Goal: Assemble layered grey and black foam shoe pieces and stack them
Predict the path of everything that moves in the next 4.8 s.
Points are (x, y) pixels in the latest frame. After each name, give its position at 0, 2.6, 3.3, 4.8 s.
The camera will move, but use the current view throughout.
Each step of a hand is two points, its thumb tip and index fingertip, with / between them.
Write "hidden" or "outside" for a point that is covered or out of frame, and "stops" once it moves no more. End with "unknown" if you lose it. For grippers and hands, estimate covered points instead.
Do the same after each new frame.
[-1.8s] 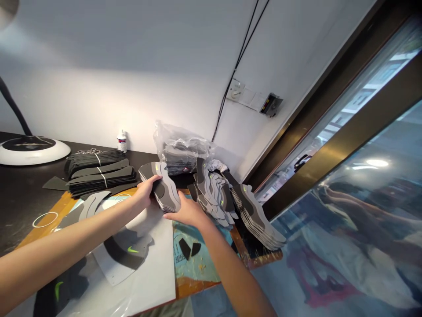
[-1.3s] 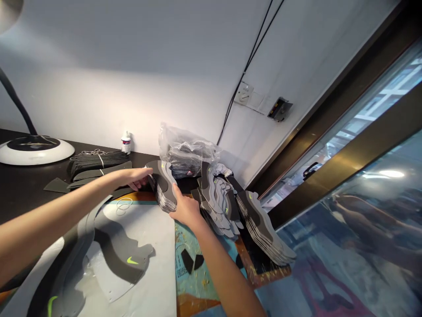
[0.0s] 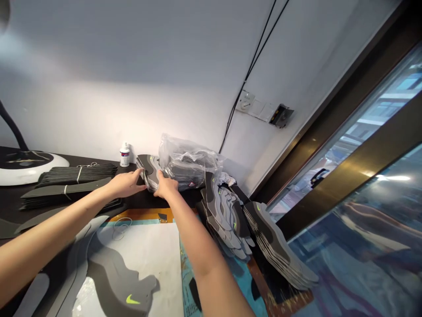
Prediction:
stack of grey and black foam shoe panels: (150, 172) (132, 174) stops
stack of grey and black foam shoe panels: (274, 243) (268, 223) (162, 159) (154, 169)
right hand: (153, 197)/(159, 171) (289, 272)/(292, 239) (176, 199)/(185, 182) (156, 182)/(158, 172)

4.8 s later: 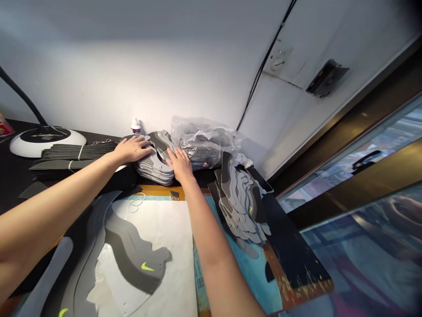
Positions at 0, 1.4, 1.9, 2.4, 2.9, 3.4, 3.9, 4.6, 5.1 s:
right hand: (167, 161)/(169, 150) (152, 161)/(162, 149) (161, 178)/(163, 165) (158, 172)/(161, 164) (156, 178)/(158, 163) (174, 166)/(183, 154) (174, 167)/(176, 157) (186, 168)/(180, 163) (188, 161)/(182, 161)

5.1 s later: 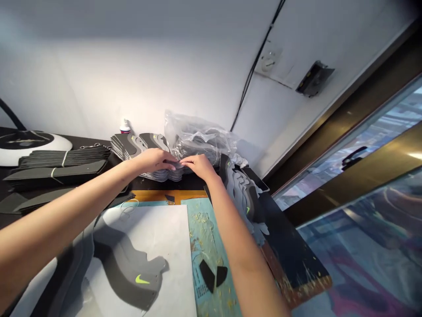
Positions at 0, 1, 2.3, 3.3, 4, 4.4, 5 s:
left hand: (176, 166)/(180, 163) (177, 165)/(176, 161) (175, 158)/(179, 148) (176, 162)/(178, 158) (174, 159)/(176, 157) (178, 166)/(176, 162) (175, 161)/(176, 160)
right hand: (183, 163)/(178, 163) (183, 162)/(180, 163) (180, 166)/(178, 163) (181, 158)/(177, 160) (180, 170)/(178, 166) (179, 160)/(178, 161) (179, 171)/(176, 170)

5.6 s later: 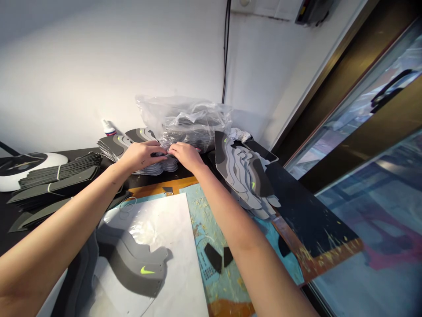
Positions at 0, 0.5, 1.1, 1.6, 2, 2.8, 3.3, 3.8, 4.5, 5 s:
right hand: (170, 151)/(169, 154) (173, 161)/(169, 161) (173, 152)/(171, 153) (177, 161)/(172, 161) (175, 158)/(173, 157) (176, 162)/(171, 161) (175, 152)/(170, 154) (177, 156)/(173, 160) (177, 159)/(173, 162) (177, 161)/(172, 155)

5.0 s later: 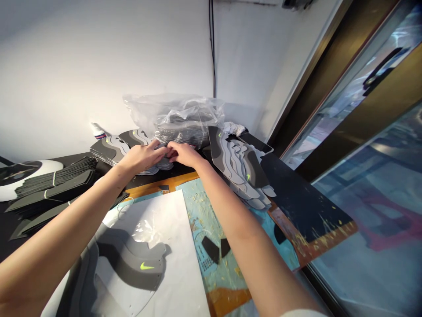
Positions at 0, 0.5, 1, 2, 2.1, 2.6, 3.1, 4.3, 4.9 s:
right hand: (171, 159)/(165, 153) (172, 159)/(166, 152) (171, 158)/(168, 154) (172, 161)/(170, 159) (172, 160)/(170, 160) (169, 155)/(169, 156) (171, 160)/(169, 161) (168, 158)/(170, 156) (170, 159)/(170, 156)

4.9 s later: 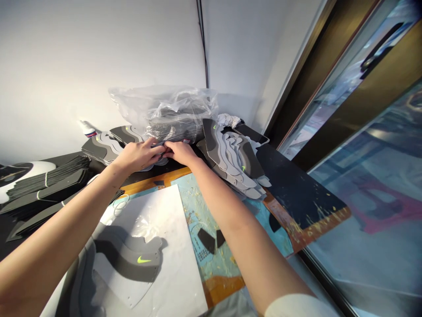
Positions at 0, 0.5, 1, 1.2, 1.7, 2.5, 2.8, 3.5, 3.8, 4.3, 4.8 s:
single grey foam shoe panel with green logo: (214, 145) (214, 145) (214, 145) (214, 145) (214, 145) (217, 137) (216, 104) (126, 137) (121, 136) (127, 137) (128, 139)
left hand: (161, 155)/(161, 151) (160, 156)/(162, 151) (163, 159)/(162, 151) (162, 159)/(162, 150) (160, 157)/(160, 150) (147, 146)/(144, 140) (147, 151)/(142, 143) (133, 152)/(138, 151) (113, 146)/(129, 147) (114, 151)/(115, 145) (119, 151)/(118, 144)
right hand: (164, 155)/(164, 152) (166, 159)/(165, 154) (162, 155)/(164, 150) (162, 156)/(165, 150) (163, 156)/(165, 148) (210, 146)/(212, 140) (217, 120)/(215, 112) (126, 141)/(124, 140) (123, 140)/(128, 135) (126, 150)/(125, 141) (137, 144)/(128, 139)

